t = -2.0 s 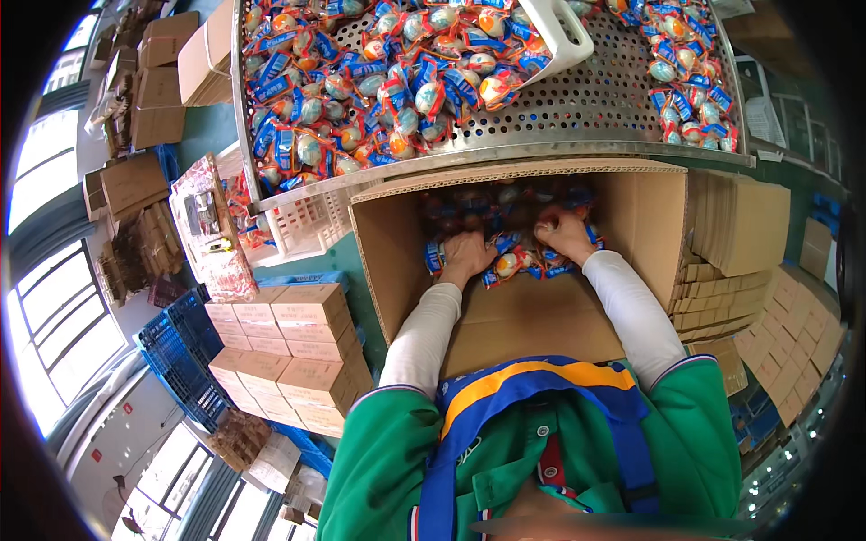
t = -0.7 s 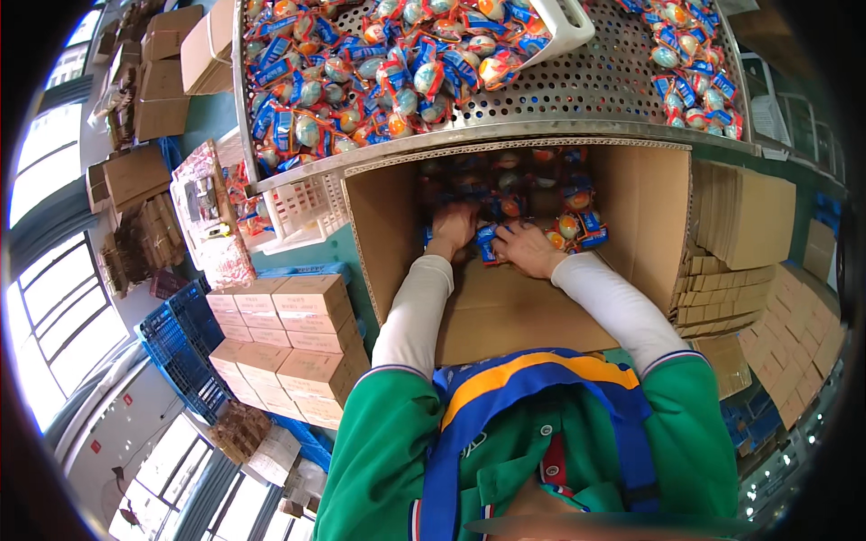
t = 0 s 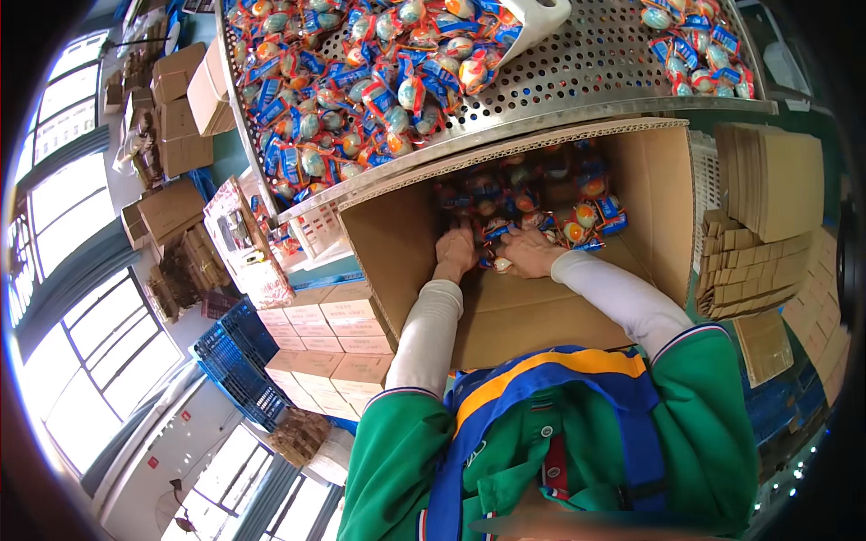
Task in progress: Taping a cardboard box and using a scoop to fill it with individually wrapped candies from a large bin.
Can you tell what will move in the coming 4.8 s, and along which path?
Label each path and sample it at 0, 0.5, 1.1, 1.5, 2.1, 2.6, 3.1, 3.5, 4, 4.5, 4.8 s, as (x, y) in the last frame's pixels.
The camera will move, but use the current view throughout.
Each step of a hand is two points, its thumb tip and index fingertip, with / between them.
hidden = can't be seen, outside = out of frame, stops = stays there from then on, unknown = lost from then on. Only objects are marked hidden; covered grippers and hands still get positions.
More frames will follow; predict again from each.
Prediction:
egg-shaped candy in red and blue wrapper: (502, 260) (496, 258) (490, 261) (483, 265) (498, 251) (506, 235) stops
left hand: (480, 248)/(465, 225) (478, 229)/(462, 220) (475, 238)/(468, 226) (466, 213)/(460, 207) (478, 253)/(467, 241) (471, 278)/(473, 264) (484, 258)/(472, 244) (474, 253)/(464, 238) (478, 246)/(469, 225) (480, 270)/(468, 262) (482, 276)/(471, 267)
right hand: (516, 268)/(502, 253) (512, 257)/(507, 249) (498, 273)/(502, 259) (496, 270)/(493, 260) (505, 267)/(503, 249) (511, 249)/(518, 246) stops

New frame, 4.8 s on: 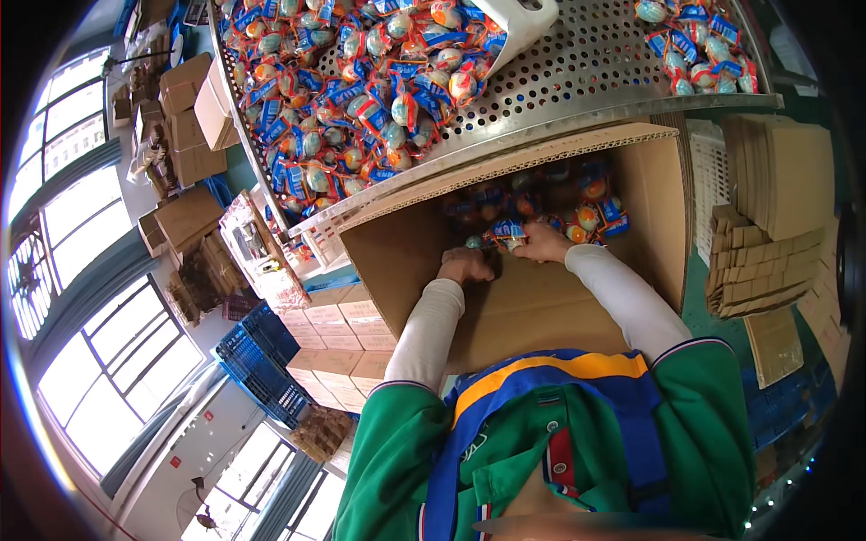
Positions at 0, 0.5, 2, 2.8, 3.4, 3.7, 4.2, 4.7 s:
left hand: (489, 276)/(479, 267) (480, 268)/(476, 269) (537, 249)/(528, 245) (552, 243)/(563, 224) (551, 219)/(543, 208) (562, 212)/(552, 190) (577, 226)/(567, 198) (576, 236)/(582, 223)
right hand: (515, 252)/(520, 246) (513, 260)/(514, 245) (564, 249)/(572, 241) (605, 235)/(594, 214) (578, 213)/(598, 194) (595, 195)/(598, 178) (600, 194)/(596, 177) (611, 190)/(609, 165)

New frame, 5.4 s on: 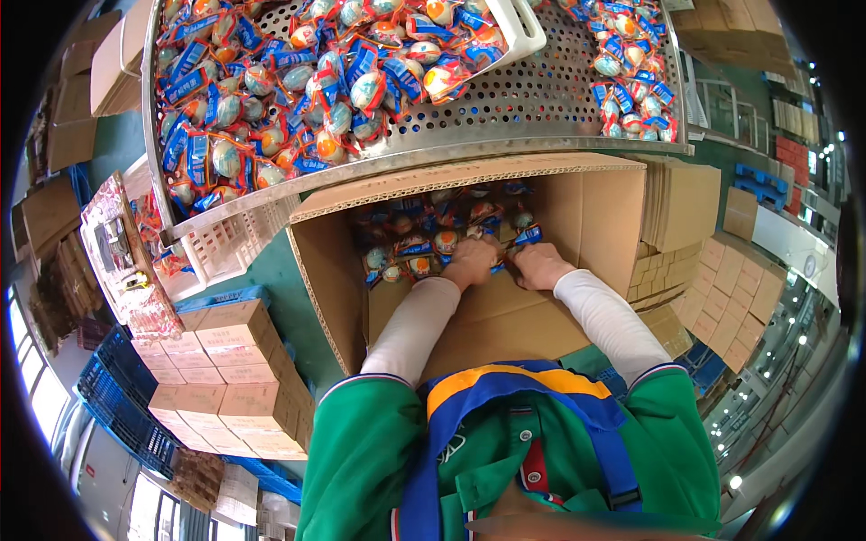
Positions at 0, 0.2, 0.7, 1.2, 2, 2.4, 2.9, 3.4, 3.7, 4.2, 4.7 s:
egg-shaped candy in red and blue wrapper: hidden hidden hidden hidden hidden hidden hidden (628, 71) (548, 62) (597, 121) (572, 224)
left hand: (481, 266)/(489, 250) (487, 262)/(489, 256) (495, 263)/(496, 249) (483, 257)/(487, 249) (466, 262)/(467, 258) (453, 257)/(456, 251) (454, 262)/(459, 255) (449, 270)/(450, 260) (458, 273)/(455, 257) (518, 209)/(512, 194) (575, 236)/(571, 215)
right hand: (525, 268)/(520, 258) (528, 238)/(526, 226) (520, 244)/(518, 227) (531, 246)/(525, 237) (522, 238)/(518, 235) (509, 246)/(509, 226) (641, 89)/(647, 63) (621, 80)/(648, 59) (563, 82)/(570, 60) (609, 145)/(597, 102) (596, 231)/(601, 169)

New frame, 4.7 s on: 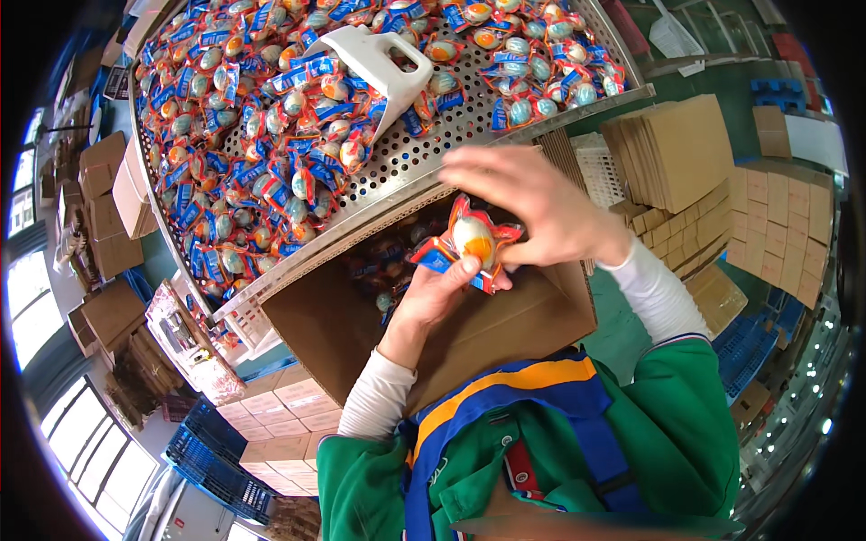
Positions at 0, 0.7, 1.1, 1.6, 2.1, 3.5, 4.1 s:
flat cardboard sheet: (691, 149) (691, 149) (691, 149) (691, 146) (686, 142) (666, 178) (429, 260)
left hand: (472, 255)/(488, 229) (493, 235)/(491, 218) (485, 233)/(481, 214) (501, 269)/(493, 254) (493, 248)/(486, 242) (281, 342)/(272, 318) (454, 301)/(434, 234)
right hand: (504, 239)/(462, 185) (652, 181)/(651, 170) (656, 177)/(670, 159) (644, 192)/(662, 173) (657, 183)/(681, 169) (803, 318)/(808, 290) (503, 295)/(511, 270)

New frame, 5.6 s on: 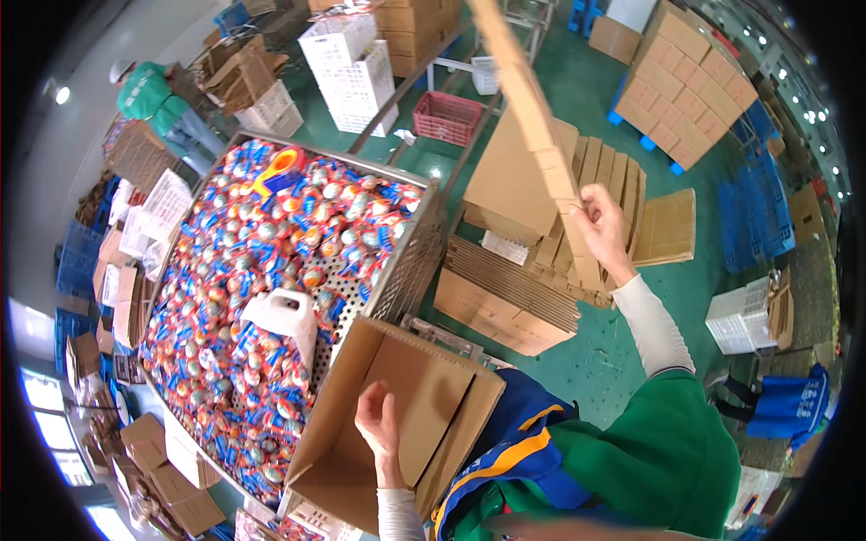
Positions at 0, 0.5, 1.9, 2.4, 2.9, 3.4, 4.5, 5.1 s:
slotted cardboard grid divider: (544, 142) (296, 417) (420, 414) (404, 410) (401, 408) (411, 407) (377, 466) (377, 466)
left hand: (391, 397)/(376, 385) (324, 433)/(298, 416) (399, 410)/(388, 409) (425, 445)/(422, 441) (433, 435)/(420, 427) (421, 445)/(416, 448) (316, 419)/(272, 391) (292, 378)/(249, 371)
right hand: (569, 210)/(578, 203) (388, 458)/(372, 434) (409, 381)/(407, 383) (392, 371)/(386, 370) (396, 378)/(394, 375) (401, 354)/(401, 354) (308, 298)/(303, 281) (307, 312)/(304, 312)

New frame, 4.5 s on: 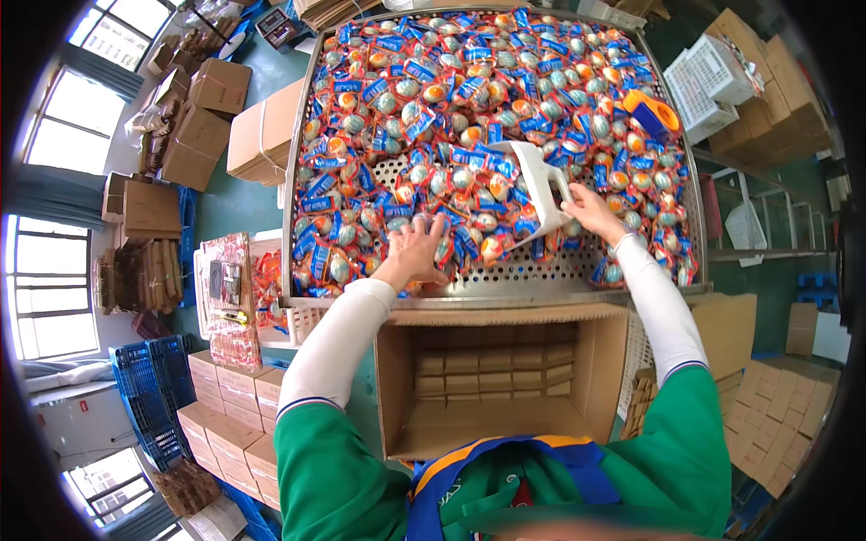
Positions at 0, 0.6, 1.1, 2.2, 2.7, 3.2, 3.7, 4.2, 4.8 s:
white plastic scoop: (530, 189) (524, 198) (638, 264) (555, 175) (436, 214) (488, 216) (519, 214) (523, 216) (511, 212)
scoopful of wrapped candies: (480, 189) (476, 192) (569, 251) (494, 369) stops
left hand: (441, 280)/(438, 214) (467, 228)/(437, 172) (530, 302)/(508, 203) (334, 278)/(309, 242) (350, 279)/(314, 227) (412, 264)/(375, 213) (345, 290)/(324, 251) (393, 275)/(380, 253) (433, 192)/(427, 167)
right hand: (561, 205)/(568, 187) (548, 211)/(544, 207) (667, 298)/(664, 280) (620, 195)/(613, 182) (471, 217)/(468, 213) (520, 228)/(518, 219) (556, 227)/(552, 212) (557, 224)/(555, 208) (520, 203)/(511, 176)

